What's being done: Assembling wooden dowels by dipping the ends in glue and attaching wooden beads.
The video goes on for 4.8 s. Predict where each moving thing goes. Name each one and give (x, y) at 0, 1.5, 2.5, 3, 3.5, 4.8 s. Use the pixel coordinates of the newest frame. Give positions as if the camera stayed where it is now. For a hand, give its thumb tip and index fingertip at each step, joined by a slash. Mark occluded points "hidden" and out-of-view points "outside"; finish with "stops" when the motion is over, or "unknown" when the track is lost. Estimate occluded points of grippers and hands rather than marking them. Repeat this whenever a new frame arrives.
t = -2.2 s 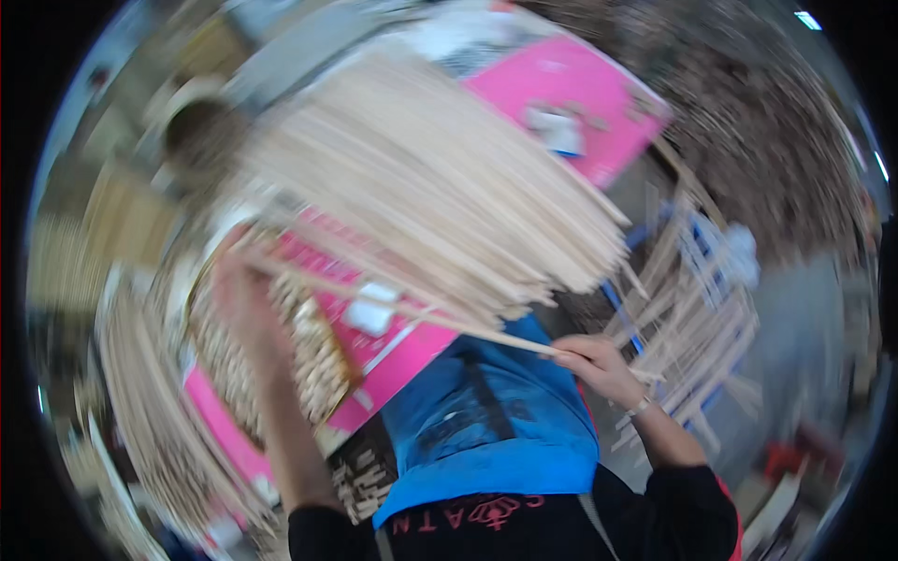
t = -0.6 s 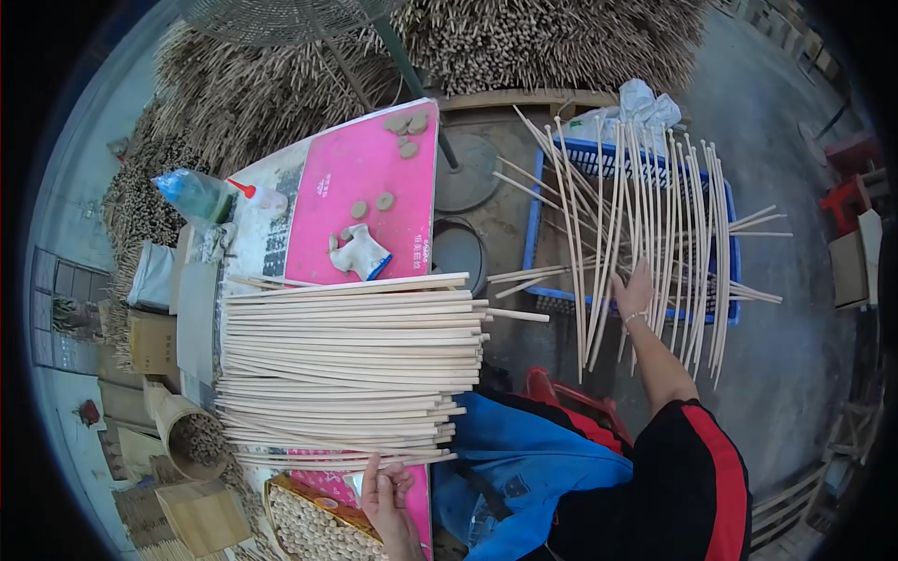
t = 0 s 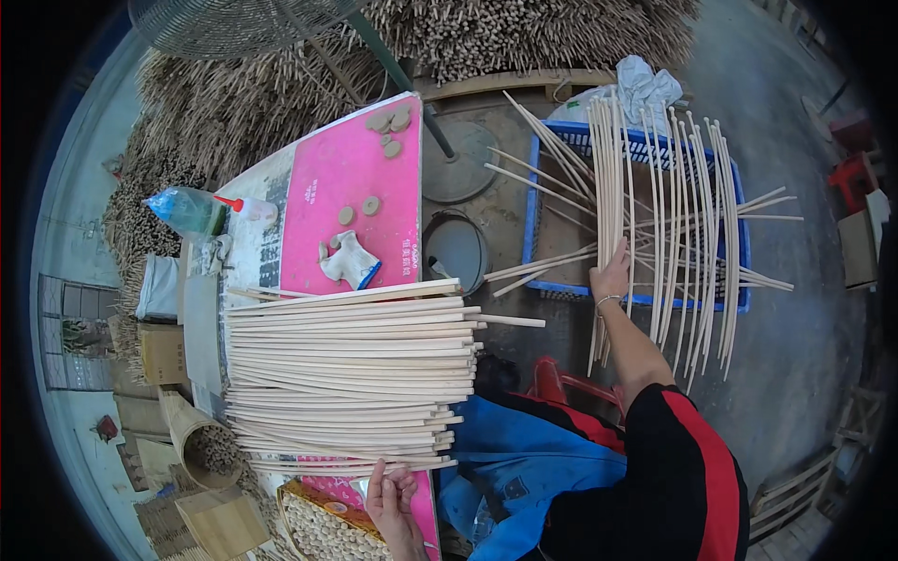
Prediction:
bunch of wooden dowels: (648, 231) (667, 263) stops
long wooden dowel: hidden hidden (290, 457) (282, 472) (294, 469) (360, 494)
round wooden bead: hidden hidden (361, 523) (359, 517) (359, 519) (299, 532)
left hand: (387, 479)/(380, 461) (358, 527)/(347, 520) (363, 527)/(356, 519) (362, 522)/(354, 512) (364, 524)/(358, 513) (302, 534)/(287, 523)
right hand: (598, 271)/(626, 239) (364, 393)/(365, 386) (342, 502)/(341, 497) (301, 488)/(308, 483) (312, 499)/(316, 496) (471, 419)/(459, 403)

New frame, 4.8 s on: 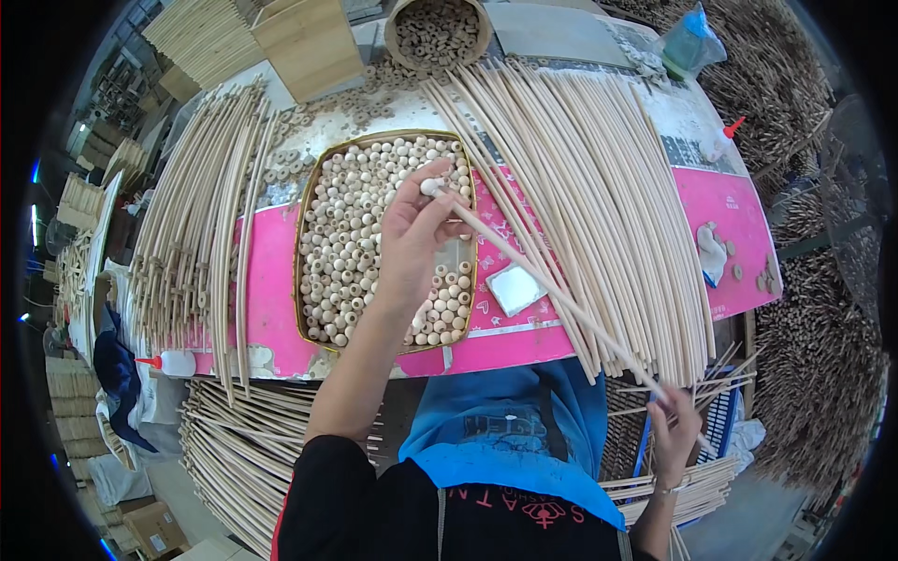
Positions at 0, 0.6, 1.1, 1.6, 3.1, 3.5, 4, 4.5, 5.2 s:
long wooden dowel: (572, 307) (665, 399) (648, 489) hidden hidden hidden hidden hidden hidden
long wooden dowel: hidden hidden hidden hidden (591, 208) (652, 220) (680, 269) (677, 295) (677, 358)
round wooden bead: hidden hidden hidden hidden (460, 280) (463, 282) (506, 292) (516, 302) (544, 269)
left hand: (446, 198)/(449, 169) (516, 195)/(515, 152) (522, 269)/(528, 246) (550, 310)/(555, 287) (453, 286)/(462, 268) (460, 283)/(468, 271) (502, 293)/(506, 279) (513, 306)/(518, 297) (558, 285)/(551, 250)
right hand: (655, 402)/(665, 389) (672, 409)/(665, 401) (632, 492)/(626, 491) (707, 396)/(714, 386) (526, 282)/(532, 280) (549, 280)/(551, 277) (617, 271)/(604, 264) (605, 300)/(593, 288) (619, 317)/(606, 303)

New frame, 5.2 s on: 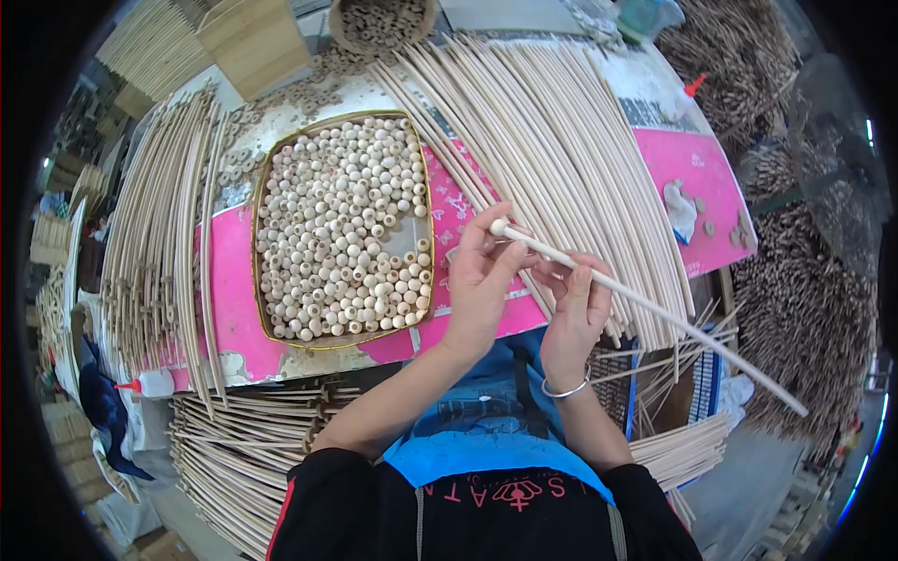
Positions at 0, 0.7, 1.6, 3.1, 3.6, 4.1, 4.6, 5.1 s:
long wooden dowel: (652, 307) (593, 337) (671, 427) hidden hidden hidden hidden hidden
round wooden bead: (500, 227) (433, 137) hidden hidden hidden hidden hidden hidden
long wooden dowel: hidden hidden hidden hidden (608, 158) (573, 154) (601, 178) (604, 195)
round wooden bead: hidden hidden hidden (374, 245) (411, 249) (411, 262) (417, 251) (454, 251)
left hand: (515, 242)/(506, 207) (425, 121)/(431, 103) (494, 371)/(511, 364) (372, 255)/(375, 240) (409, 260)/(407, 249) (409, 269)/(410, 252) (416, 260)/(419, 242) (454, 259)/(454, 241)
right hand: (585, 269)/(569, 257) (613, 390)/(616, 380) (660, 423)/(668, 421) (579, 275)/(585, 268) (580, 244)/(577, 244) (480, 248)/(485, 245) (500, 246)/(502, 244) (524, 218)/(511, 215)

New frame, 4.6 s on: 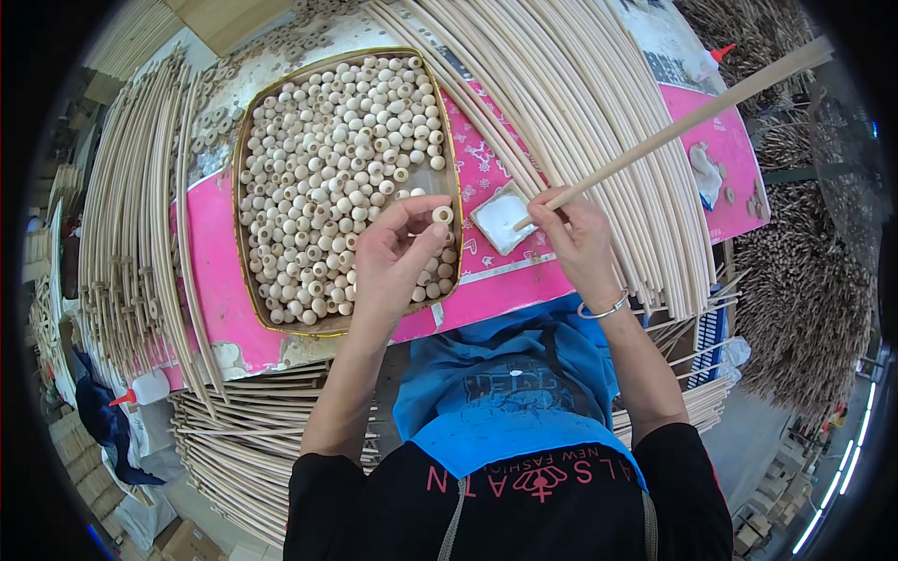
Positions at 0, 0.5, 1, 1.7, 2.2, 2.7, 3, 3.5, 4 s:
long wooden dowel: (652, 143) (682, 173) (676, 223) (704, 285) (649, 300) (700, 314) (662, 413) hidden hidden
round wooden bead: (442, 215) (490, 216) (499, 223) (556, 185) (529, 84) hidden hidden hidden hidden
left hand: (442, 226)/(443, 203) (492, 225)/(489, 204) (500, 234)/(498, 221) (567, 205)/(558, 168) (490, 99)/(483, 67) (723, 169)/(717, 122) (676, 251)/(678, 229) (546, 209)/(550, 181) (384, 226)/(396, 191)
right hand: (537, 208)/(537, 205) (590, 187)/(571, 180) (580, 220)/(566, 212) (636, 230)/(617, 212) (669, 355)/(680, 339) (651, 390)/(645, 379) (643, 402)/(639, 405) (660, 271)/(667, 259) (664, 249)/(666, 244)

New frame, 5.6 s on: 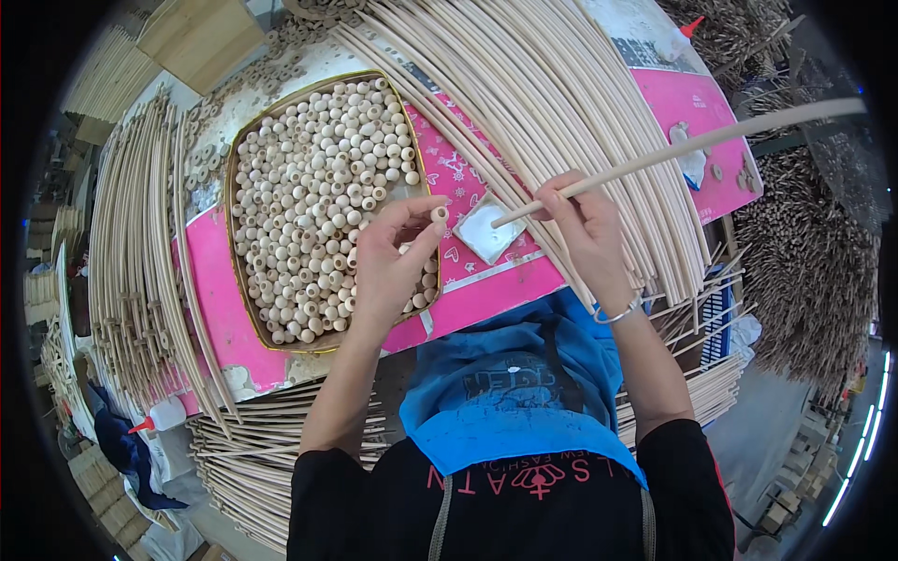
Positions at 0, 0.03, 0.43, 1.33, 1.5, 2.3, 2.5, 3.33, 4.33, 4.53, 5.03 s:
long wooden dowel: (659, 153) (661, 151) (679, 171) (678, 218) (673, 236) (583, 257) (595, 292) (687, 382) hidden hidden hidden
round wooden bead: (439, 213) (440, 213) (473, 213) (490, 225) (499, 206) (448, 136) hidden hidden hidden hidden hidden
left hand: (440, 224)/(440, 204) (441, 224)/(441, 203) (473, 224)/(473, 200) (489, 230)/(499, 211) (508, 224)/(513, 194) (440, 118)/(475, 114) (458, 101)/(472, 87) (566, 209)/(565, 170) (412, 217)/(413, 203) (410, 214)/(409, 204) (404, 228)/(415, 209)
right hand: (548, 194)/(543, 195) (548, 195)/(543, 197) (610, 175)/(585, 176) (614, 216)/(593, 211) (619, 220)/(600, 209) (657, 351)/(658, 343) (631, 363)/(619, 358) (683, 379)/(684, 380) (617, 231)/(627, 231) (616, 224)/(624, 224) (546, 197)/(548, 191)

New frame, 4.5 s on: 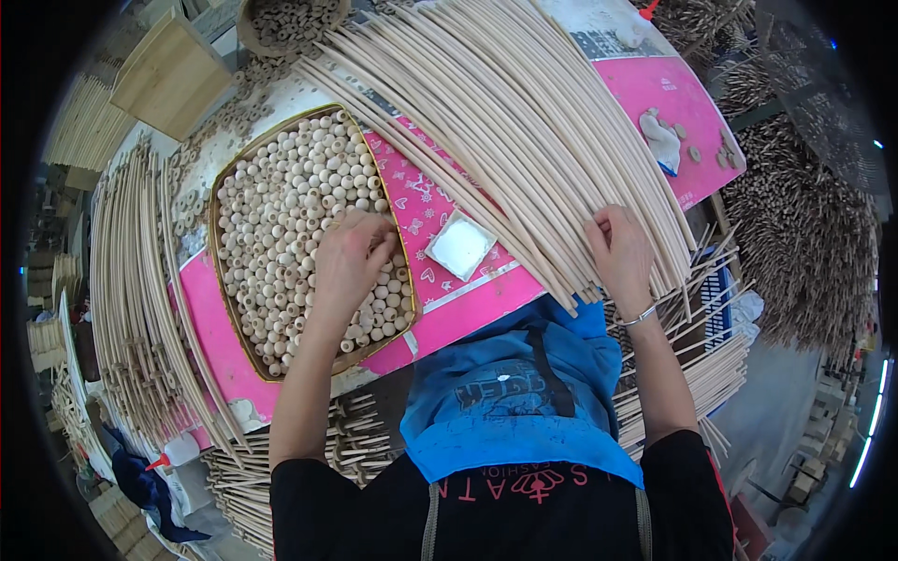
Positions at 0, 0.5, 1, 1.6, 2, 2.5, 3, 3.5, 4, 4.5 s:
long wooden dowel: hidden (619, 135) (604, 146) (658, 167) (657, 190) (656, 239) (648, 289) (609, 309) (721, 289) hidden
round wooden bead: hidden (385, 248) (396, 253) (446, 236) (473, 244) (476, 252) (486, 199) (442, 102) hidden hidden
left hand: (388, 237)/(386, 228) (380, 254)/(389, 233) (392, 258)/(395, 241) (437, 242)/(445, 223) (462, 247)/(472, 229) (470, 253)/(476, 237) (502, 208)/(493, 183) (389, 103)/(397, 85) (637, 112)/(629, 66) (490, 210)/(494, 184)
right hand: (595, 223)/(604, 222) (512, 208)/(515, 201) (481, 225)/(487, 220) (582, 186)/(564, 189) (585, 204)/(565, 203) (581, 241)/(568, 236) (581, 287)/(558, 278) (636, 360)/(640, 348) (677, 367)/(663, 353) (715, 328)/(727, 324)

